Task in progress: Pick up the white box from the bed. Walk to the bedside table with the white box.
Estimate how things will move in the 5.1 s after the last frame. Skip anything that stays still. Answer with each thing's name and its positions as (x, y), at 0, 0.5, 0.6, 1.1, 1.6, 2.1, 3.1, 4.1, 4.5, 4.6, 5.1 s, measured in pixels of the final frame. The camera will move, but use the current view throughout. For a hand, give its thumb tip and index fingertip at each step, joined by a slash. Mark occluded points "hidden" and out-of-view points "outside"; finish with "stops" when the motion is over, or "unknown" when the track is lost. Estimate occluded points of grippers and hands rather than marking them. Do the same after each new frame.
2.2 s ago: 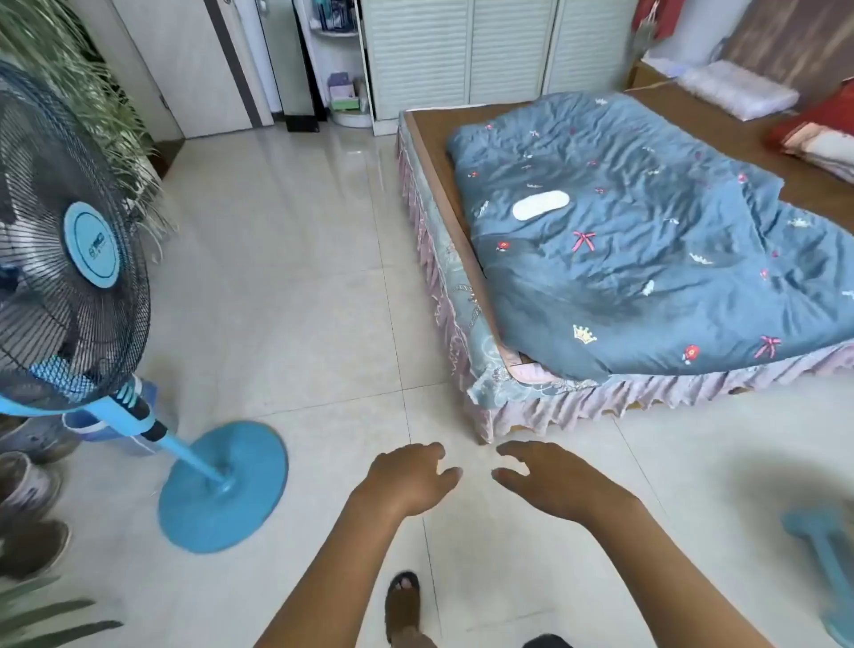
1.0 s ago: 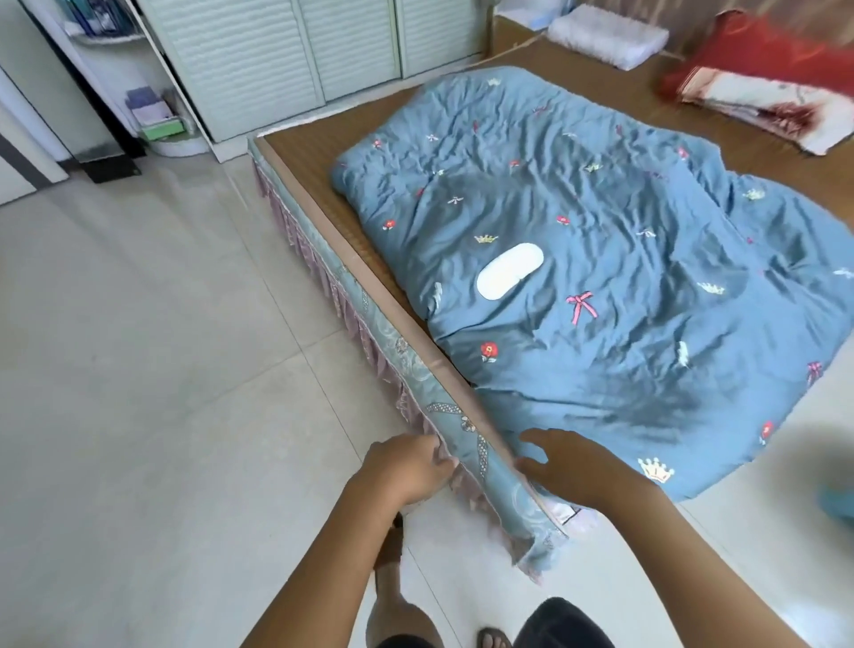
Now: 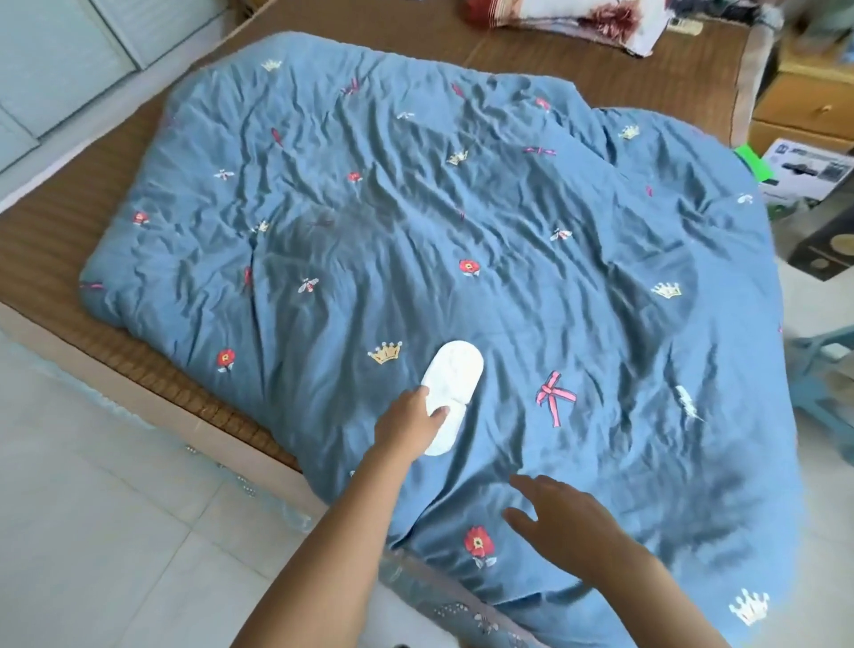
white oval pad with floral back: (448, 395) (450, 398) (444, 401) (348, 432) (86, 516) outside outside outside outside outside outside
left hand: (444, 406)/(425, 393) (445, 398)/(428, 394) (441, 400)/(429, 399) (332, 433)/(314, 415) (30, 527)/(19, 502) outside outside outside outside outside outside
right hand: (503, 498)/(505, 472) (487, 459)/(491, 443) (485, 458)/(489, 443) (407, 471)/(405, 438) (144, 515)/(157, 474) outside outside outside outside outside outside

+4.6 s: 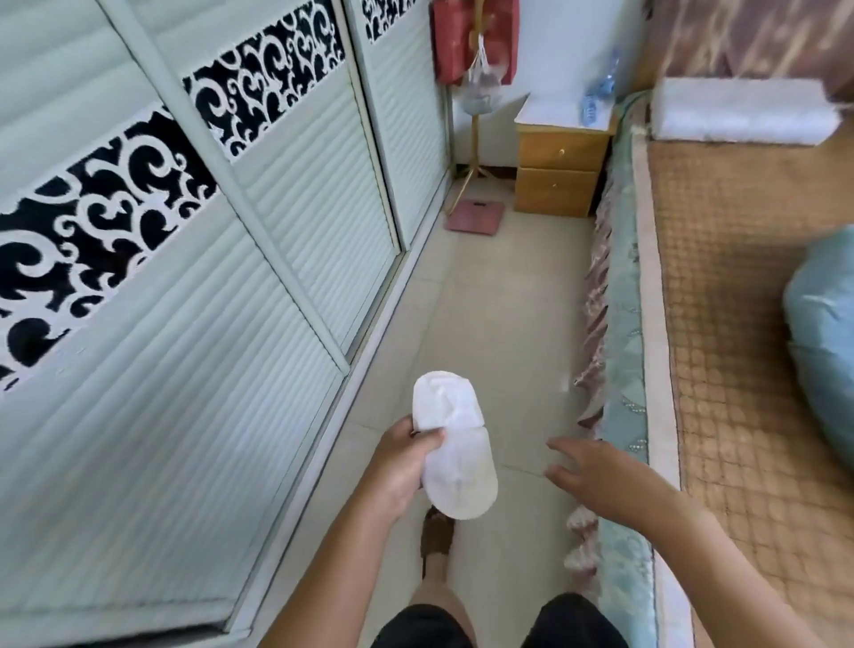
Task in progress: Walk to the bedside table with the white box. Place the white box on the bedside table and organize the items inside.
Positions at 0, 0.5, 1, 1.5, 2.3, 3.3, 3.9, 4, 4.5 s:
white oval pad with floral back: (454, 445) (463, 260) (531, 135) (531, 82) (568, 36) (573, 59) (562, 105) stops
left hand: (448, 436)/(453, 421) (461, 250)/(469, 247) (526, 134)/(531, 131) (528, 77)/(531, 79) (566, 32)/(566, 36) (562, 59)/(572, 45) (558, 95)/(554, 99) (556, 100)/(551, 104) (551, 97)/(547, 102)
right hand: (544, 460)/(545, 434) (527, 272)/(535, 265) (577, 144)/(581, 144) (570, 82)/(574, 85) (604, 23)/(606, 30) (579, 48)/(574, 57) (567, 99)/(572, 98) (566, 104)/(570, 103) (567, 96)/(564, 84)

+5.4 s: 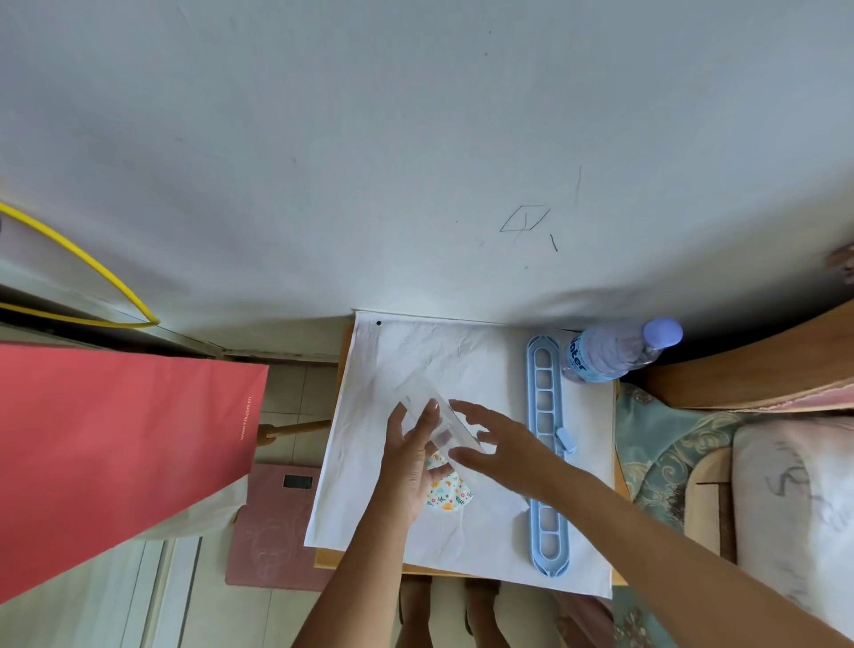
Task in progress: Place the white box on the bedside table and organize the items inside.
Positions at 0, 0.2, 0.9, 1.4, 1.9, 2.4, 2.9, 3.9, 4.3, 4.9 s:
white oval pad with floral back: (447, 486) (447, 486) (447, 486) (447, 486) (443, 473) (443, 475) (448, 474) (454, 390) stops
translucent plastic box with hinged lid: (455, 445) (450, 438) (446, 413) (436, 372) (446, 376) stops
left hand: (442, 403)/(423, 396) (435, 410)/(412, 396) (402, 418)/(400, 415) (424, 412)/(421, 413) (410, 429)/(401, 427) (426, 468)/(410, 461) (437, 470)/(429, 461) (412, 415)/(416, 415) (418, 398)/(420, 382) (396, 359)/(379, 332)
right hand: (449, 450)/(448, 400) (455, 442)/(448, 397) (479, 390)/(474, 362) (455, 336)/(455, 326) (466, 373)/(467, 333) (461, 506)/(451, 475) (472, 479)/(484, 465) (472, 387)/(476, 395) (472, 408)/(471, 387) (509, 384)/(519, 356)

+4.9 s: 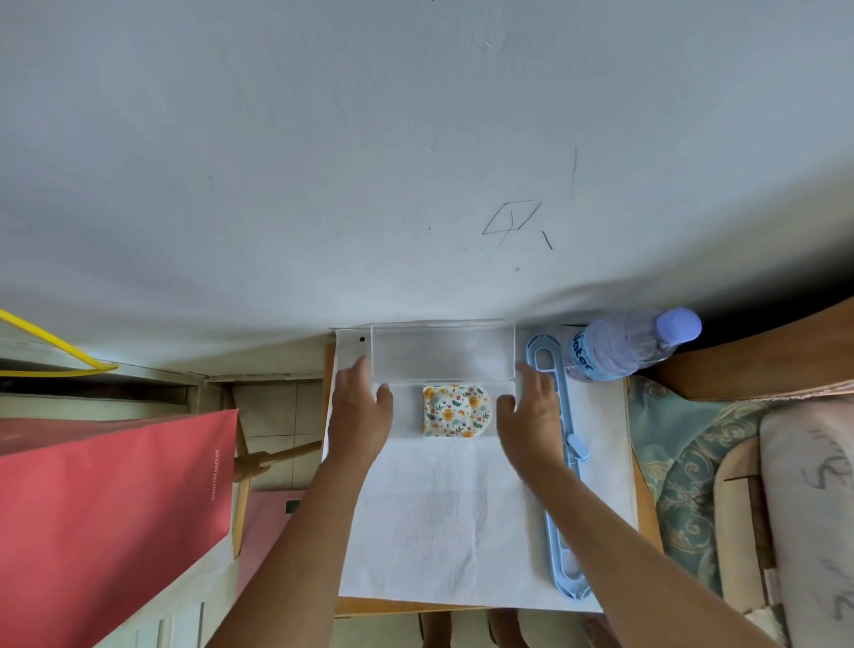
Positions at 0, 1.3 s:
translucent plastic box with hinged lid: (443, 394) (443, 414)
left hand: (384, 380)/(362, 351) (411, 541)/(419, 469)
right hand: (510, 395)/(518, 361) (469, 501)/(465, 437)

